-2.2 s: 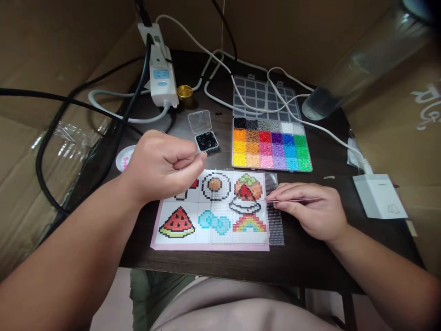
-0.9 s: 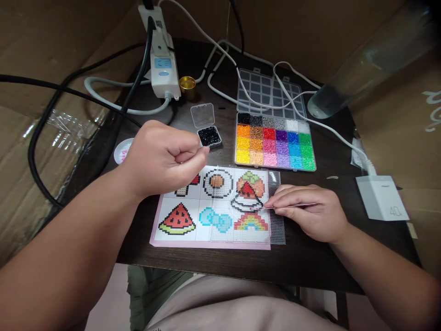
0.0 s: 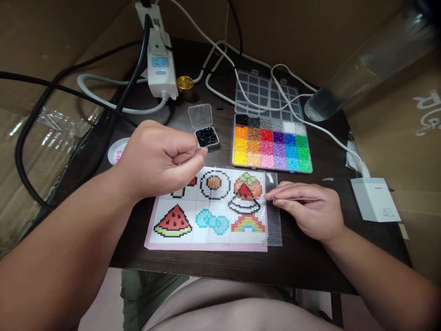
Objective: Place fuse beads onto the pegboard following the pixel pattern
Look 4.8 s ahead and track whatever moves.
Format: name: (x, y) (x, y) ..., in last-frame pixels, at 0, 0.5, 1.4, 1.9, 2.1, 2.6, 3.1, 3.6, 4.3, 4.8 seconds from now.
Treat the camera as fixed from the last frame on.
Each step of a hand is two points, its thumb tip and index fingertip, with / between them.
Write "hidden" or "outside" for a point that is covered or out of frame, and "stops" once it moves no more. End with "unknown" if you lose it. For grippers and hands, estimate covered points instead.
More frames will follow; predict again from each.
pink tweezers: (292, 199) (293, 195) (291, 195) (298, 183) (304, 182) (308, 185) (306, 190) (307, 195) (307, 199) (310, 199)
left hand: (202, 153)/(165, 165) (199, 152)/(164, 166) (200, 152)/(162, 166) (194, 158)/(157, 167) (190, 167)/(150, 166) (213, 168)/(141, 158) (215, 163)/(125, 152) unknown
right hand: (273, 199)/(271, 201) (274, 195)/(272, 196) (274, 194)/(271, 195) (295, 187)/(298, 180) (306, 184)/(305, 177) (315, 180)/(315, 179) (317, 185)/(313, 184) (317, 185)/(316, 194) (315, 187)/(315, 194) (309, 185)/(308, 185)

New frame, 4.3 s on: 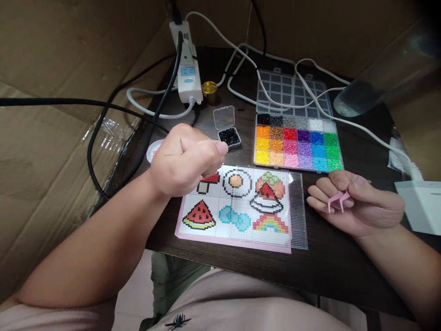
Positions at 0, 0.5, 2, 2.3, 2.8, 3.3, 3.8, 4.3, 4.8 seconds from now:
pink tweezers: (338, 199) (342, 199) (324, 132) (319, 133) (318, 136) stops
left hand: (240, 150)/(182, 166) (235, 165)/(176, 165) (222, 146)/(186, 165) (225, 146)/(191, 166) (229, 145)/(196, 165) (228, 145)/(195, 168) (228, 144)/(195, 162) stops
right hand: (348, 186)/(348, 194) (340, 184)/(340, 184) (314, 133)/(310, 129) (311, 133)/(303, 129) (311, 133)/(305, 134) stops

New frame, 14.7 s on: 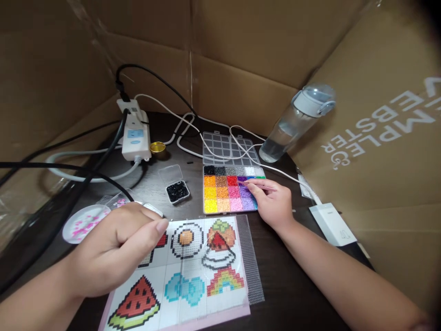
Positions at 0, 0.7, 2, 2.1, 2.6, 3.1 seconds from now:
left hand: (165, 218)/(126, 254) (183, 254)/(147, 268) (180, 248)/(144, 259) (179, 246)/(143, 260) stops

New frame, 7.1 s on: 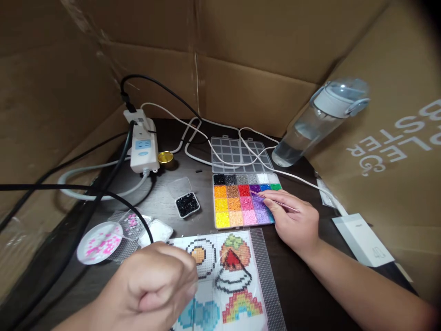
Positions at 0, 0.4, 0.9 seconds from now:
pink tweezers: (274, 201) (278, 213) (281, 216)
left hand: (193, 283)/(142, 307) (226, 314)/(153, 298) (209, 280)/(149, 301)
right hand: (266, 198)/(260, 198) (267, 212)/(264, 208) (268, 215)/(267, 210)

